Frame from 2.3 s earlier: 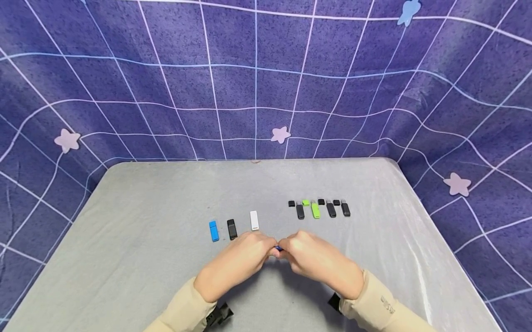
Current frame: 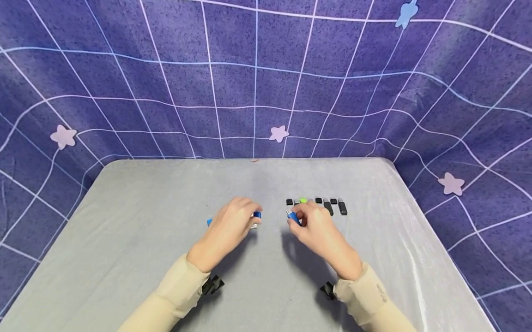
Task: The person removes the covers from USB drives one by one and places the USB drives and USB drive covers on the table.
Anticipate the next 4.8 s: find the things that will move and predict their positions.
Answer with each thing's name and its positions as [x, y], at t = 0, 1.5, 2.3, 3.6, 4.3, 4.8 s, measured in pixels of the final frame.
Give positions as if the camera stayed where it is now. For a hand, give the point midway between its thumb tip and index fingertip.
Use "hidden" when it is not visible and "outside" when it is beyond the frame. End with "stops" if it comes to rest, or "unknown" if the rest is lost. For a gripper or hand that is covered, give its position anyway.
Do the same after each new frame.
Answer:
dark blue USB drive: [294, 218] [292, 193] [286, 199] [281, 207] [280, 205] hidden
dark blue USB cap: [258, 215] [267, 186] [272, 192] [274, 200] stops
left hand: [256, 217] [263, 188] [266, 195] [269, 203] stops
right hand: [287, 219] [284, 193] [277, 201] [274, 211] [272, 210] [277, 208]

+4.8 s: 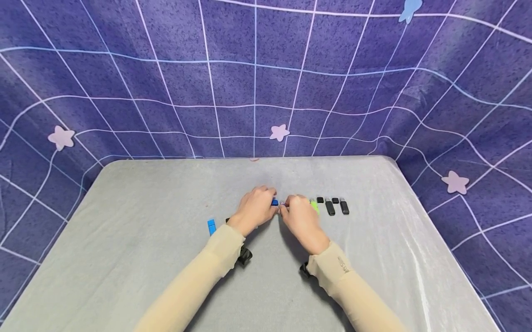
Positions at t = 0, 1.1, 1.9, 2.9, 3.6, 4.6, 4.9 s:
white USB drive: [254, 221] [254, 221] [254, 221] hidden [259, 233] [284, 241] [284, 239]
white USB cap: [253, 212] [253, 212] [253, 212] hidden hidden [274, 242] [274, 240]
left hand: [270, 202] [246, 237] [222, 257] [198, 255] [227, 253] [269, 241] [278, 239]
right hand: [278, 208] [289, 231] [255, 230] [240, 226] [256, 235] [273, 242] [274, 241]

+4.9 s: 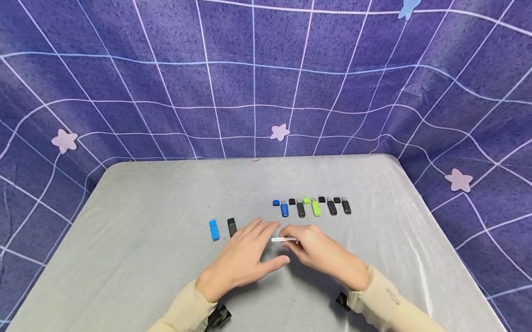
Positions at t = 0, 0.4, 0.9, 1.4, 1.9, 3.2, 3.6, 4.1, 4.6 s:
white USB drive: [285, 239] [285, 235] [282, 239] [280, 239] [278, 235] [274, 231] [280, 224] [283, 222] [284, 221]
white USB cap: [274, 240] [274, 237] [275, 238] [273, 239] [272, 235] [267, 230] [262, 226] [257, 222] [252, 217]
left hand: [279, 239] [281, 235] [270, 248] [268, 247] [264, 244] [264, 232] [255, 222] [251, 217] [250, 215]
right hand: [275, 241] [273, 238] [270, 240] [275, 244] [272, 240] [267, 230] [274, 224] [277, 222] [280, 223]

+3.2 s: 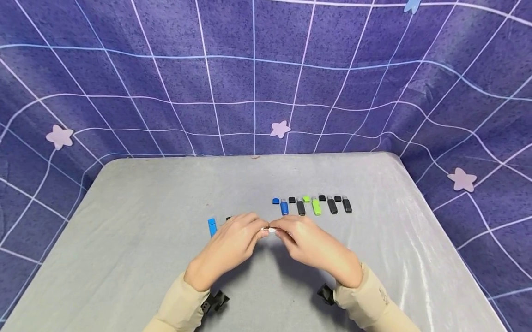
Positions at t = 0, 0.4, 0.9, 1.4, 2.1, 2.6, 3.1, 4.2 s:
white USB drive: [274, 231] [280, 223] [283, 221] [284, 220] [287, 218] [293, 211] [284, 200] [264, 205]
white USB cap: [266, 230] [262, 226] [257, 221] [251, 216] [248, 218] [253, 221] [252, 204] [258, 202]
left hand: [263, 231] [255, 221] [250, 216] [249, 214] [244, 218] [249, 221] [247, 206] [255, 205]
right hand: [266, 229] [274, 223] [276, 221] [279, 222] [283, 223] [286, 215] [276, 203] [257, 207]

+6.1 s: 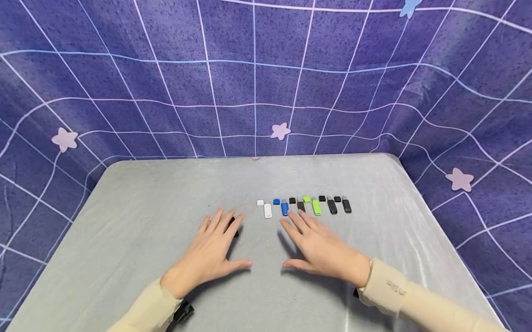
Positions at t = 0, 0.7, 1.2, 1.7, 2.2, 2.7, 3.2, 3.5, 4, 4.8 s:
black USB drive: [235, 231] [235, 231] [241, 232] [247, 233] [253, 234] [269, 242] [271, 243] [268, 245] [268, 247] [285, 226]
black USB cap: [232, 219] [232, 219] [236, 224] [241, 228] [245, 233] [258, 243] [259, 244] hidden hidden [236, 235]
left hand: [242, 238] [198, 249] [187, 248] [198, 245] [225, 244] [258, 243] [258, 248] [260, 251] [261, 251] [236, 234]
right hand: [276, 241] [226, 247] [210, 234] [228, 240] [246, 232] [264, 240] [259, 239] [257, 246] [265, 253] [277, 229]

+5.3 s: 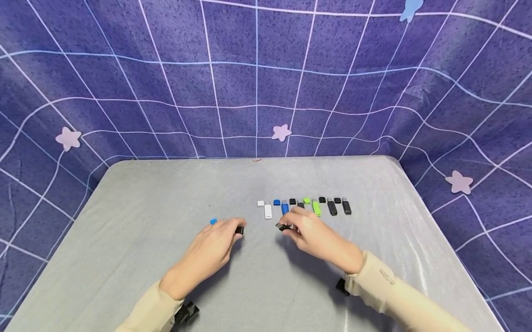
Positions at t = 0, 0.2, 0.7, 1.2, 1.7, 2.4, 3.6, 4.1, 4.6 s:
black USB drive: [284, 227] [283, 225] [270, 221] [255, 212] stops
black USB cap: [240, 230] [239, 230] [239, 221] [242, 209] stops
left hand: [237, 230] [237, 229] [235, 222] [238, 210] [239, 208] [238, 208] [238, 208] [238, 206] [233, 230]
right hand: [275, 228] [275, 225] [263, 215] [249, 206] [248, 205] [253, 210] [267, 208] [278, 217] [270, 241]

